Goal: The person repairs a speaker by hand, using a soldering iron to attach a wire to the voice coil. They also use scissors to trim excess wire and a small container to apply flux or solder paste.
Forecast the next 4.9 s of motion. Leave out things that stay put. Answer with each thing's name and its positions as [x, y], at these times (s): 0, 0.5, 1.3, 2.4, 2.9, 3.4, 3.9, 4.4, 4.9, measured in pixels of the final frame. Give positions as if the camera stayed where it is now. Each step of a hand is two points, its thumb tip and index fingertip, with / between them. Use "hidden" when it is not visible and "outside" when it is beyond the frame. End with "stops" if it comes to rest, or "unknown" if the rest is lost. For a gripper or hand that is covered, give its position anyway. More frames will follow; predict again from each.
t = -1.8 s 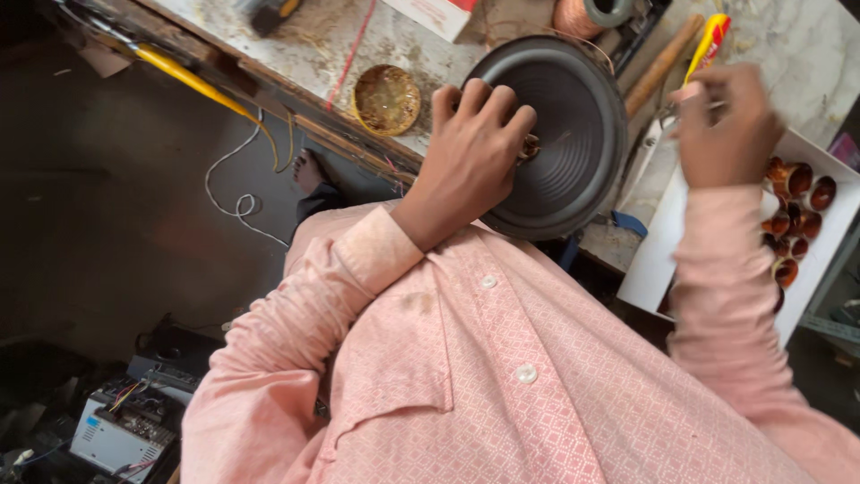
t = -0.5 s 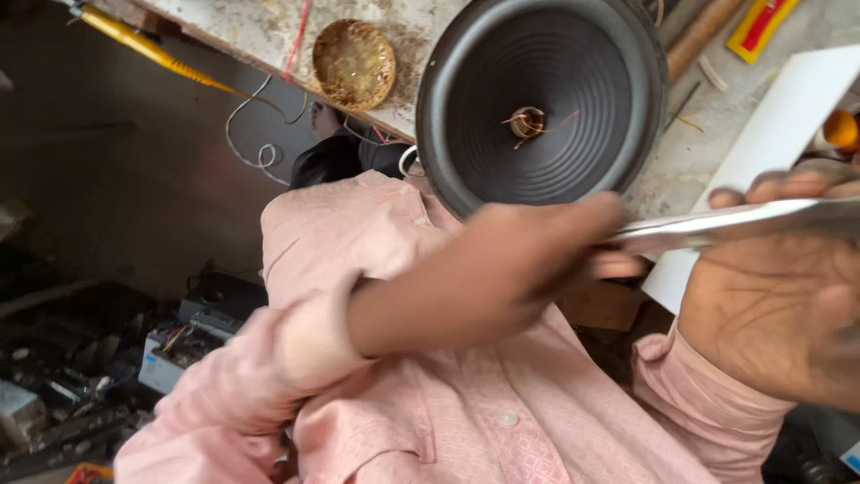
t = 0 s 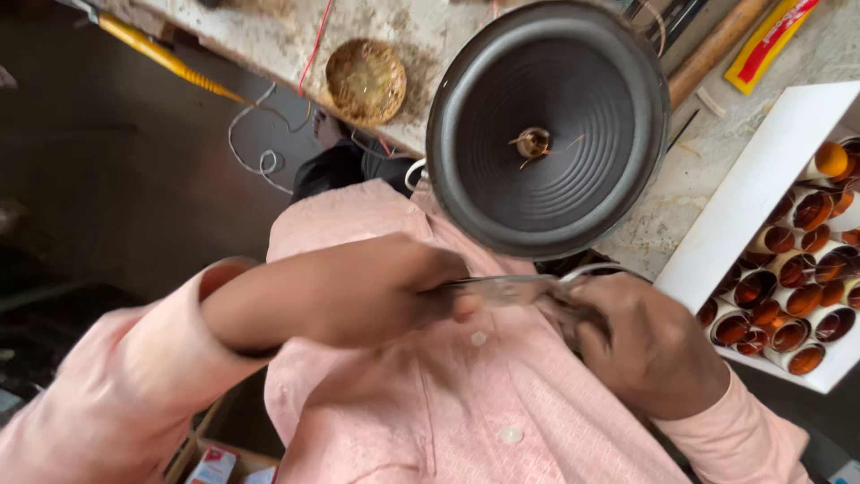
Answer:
large steel scissors: [517, 289] [675, 249] [598, 259] [585, 248] [646, 237] [742, 161] hidden hidden hidden
left hand: [479, 299]/[460, 306] [554, 138]/[560, 106] [493, 165]/[501, 154] [492, 162]/[493, 163] [481, 127]/[476, 121] [358, 212]/[340, 178] [331, 216]/[313, 203] [311, 212]/[295, 205] [315, 202]/[301, 196]
right hand: [573, 311]/[584, 291] [788, 345]/[676, 332] [673, 301]/[629, 337] [648, 289]/[621, 326] [701, 283]/[658, 296] [708, 227]/[729, 228] [635, 180]/[649, 152] [553, 154]/[555, 137] [549, 156]/[552, 138]

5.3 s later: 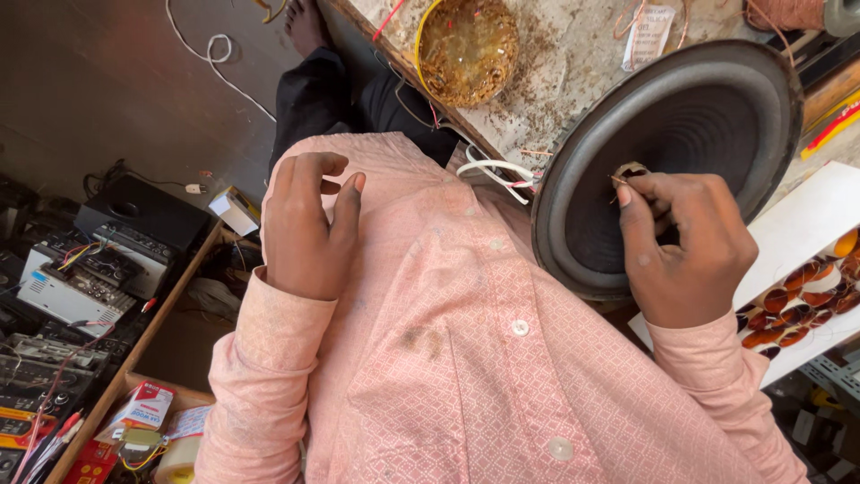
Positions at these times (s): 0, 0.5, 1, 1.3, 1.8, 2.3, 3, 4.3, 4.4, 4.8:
left hand: [359, 179]/[339, 163] [367, 176]/[349, 158] [602, 203]/[608, 178] [598, 204]/[595, 191] [602, 198]/[597, 186] [604, 202]/[604, 184] [580, 208]/[603, 169] [589, 193]/[595, 179] [599, 191]/[602, 177] [489, 102]/outside
right hand: [630, 187]/[641, 182] [625, 189]/[637, 186] [632, 199]/[649, 193] [610, 193]/[622, 191] [614, 198]/[625, 194] [744, 252]/[737, 243] [704, 237]/[701, 231] [702, 225]/[695, 222] [703, 222]/[694, 222] [746, 233]/[748, 223]

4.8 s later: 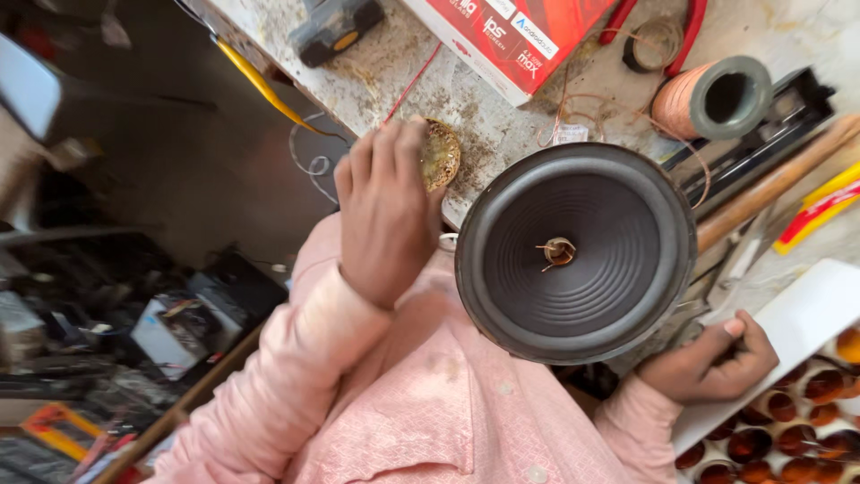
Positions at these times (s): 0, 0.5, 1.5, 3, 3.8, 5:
round yellow flux tin: [430, 155] [416, 188] [381, 200] [414, 179] [410, 124] [410, 124]
yellow soldering iron: [236, 60] [236, 60] [236, 60] [236, 60] [252, 55] [533, 257]
left hand: [443, 191]/[427, 125] [400, 226]/[372, 179] [407, 239]/[340, 182] [455, 220]/[359, 150] [249, 55]/[267, 54] [270, 49]/[256, 23]
right hand: [740, 328]/[744, 319] [486, 282]/[476, 253] [575, 304]/[587, 263] [531, 361]/[561, 283] [356, 188]/[397, 94] [486, 305]/[517, 277]

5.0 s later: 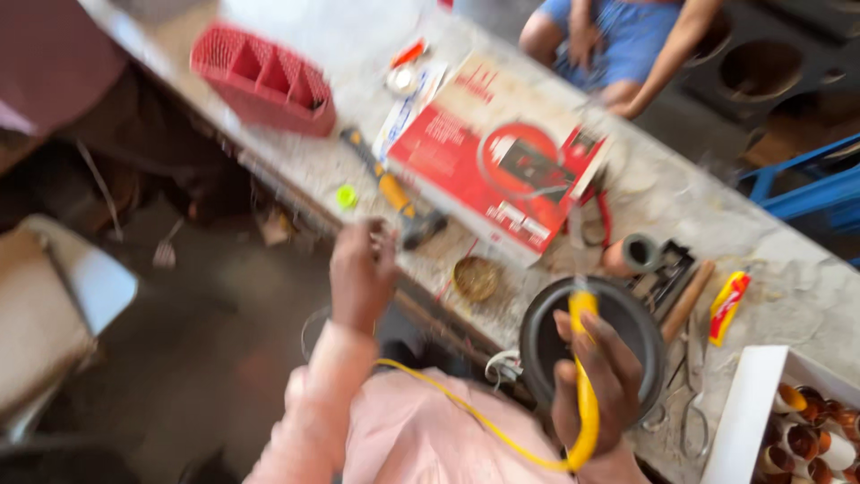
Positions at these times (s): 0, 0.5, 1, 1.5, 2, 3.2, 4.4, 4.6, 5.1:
yellow soldering iron: [583, 316] [625, 324] [648, 321] [624, 348] [711, 393] [721, 483] [668, 423] [656, 411] [711, 466]
small green solder wire spool: [347, 198] [412, 223] [475, 248] [555, 342] [578, 354] [537, 375] [563, 420] [551, 409] hidden
left hand: [395, 239]/[389, 228] [351, 190]/[350, 172] [470, 258]/[459, 204] [553, 362]/[563, 315] [577, 374]/[585, 341] [540, 390]/[550, 385] [577, 470]/[564, 438] [559, 442]/[563, 430] [551, 365]/[541, 362]
right hand: [560, 361]/[575, 336] [568, 354]/[582, 338] [577, 344]/[599, 324] [564, 357]/[579, 358] [634, 388]/[652, 389] outside [606, 433]/[619, 442] [602, 423]/[617, 435] outside

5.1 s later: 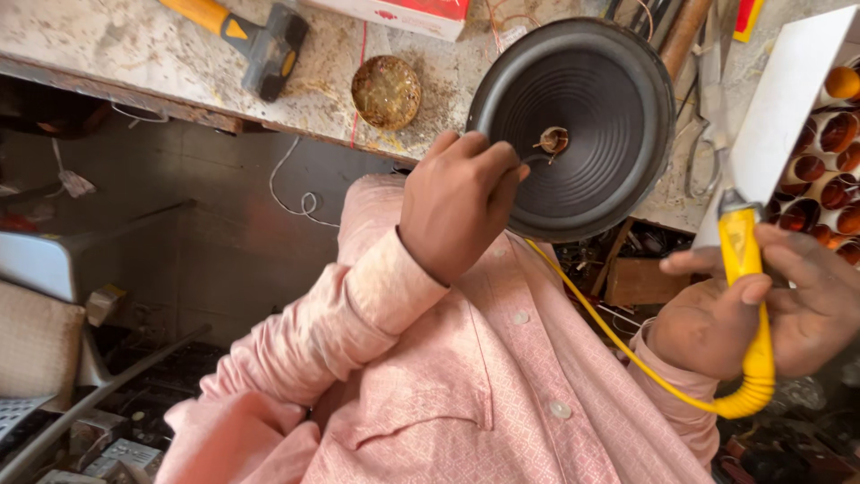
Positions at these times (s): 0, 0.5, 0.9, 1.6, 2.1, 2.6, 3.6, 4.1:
yellow soldering iron: [739, 242] [669, 261] [655, 252] [634, 243] [662, 239] [660, 237] [651, 240] [651, 241]
left hand: [523, 174]/[510, 174] [523, 159]/[515, 157] stops
right hand: [754, 276]/[779, 244] [727, 256]/[711, 257] [702, 247]/[692, 252] [670, 249]/[663, 257] [710, 244]/[696, 244] [705, 243]/[696, 248] [697, 250]/[686, 247] [682, 244]/[673, 248]

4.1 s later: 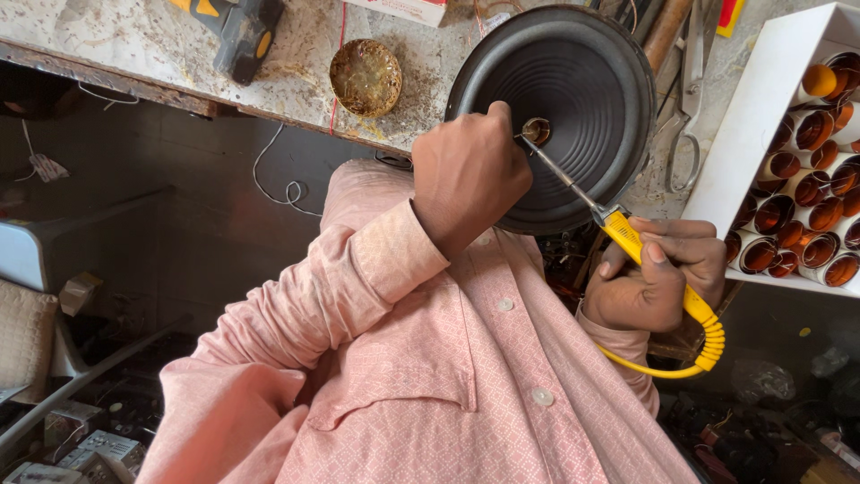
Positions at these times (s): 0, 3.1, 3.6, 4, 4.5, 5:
yellow soldering iron: [625, 235] [633, 224] [631, 217] [630, 219] [653, 233] [639, 257]
right hand: [656, 238]/[645, 242] [664, 224]/[665, 235] [661, 217]/[665, 229] [674, 222]/[667, 230] [664, 229]/[676, 243] [688, 267]/[669, 270]

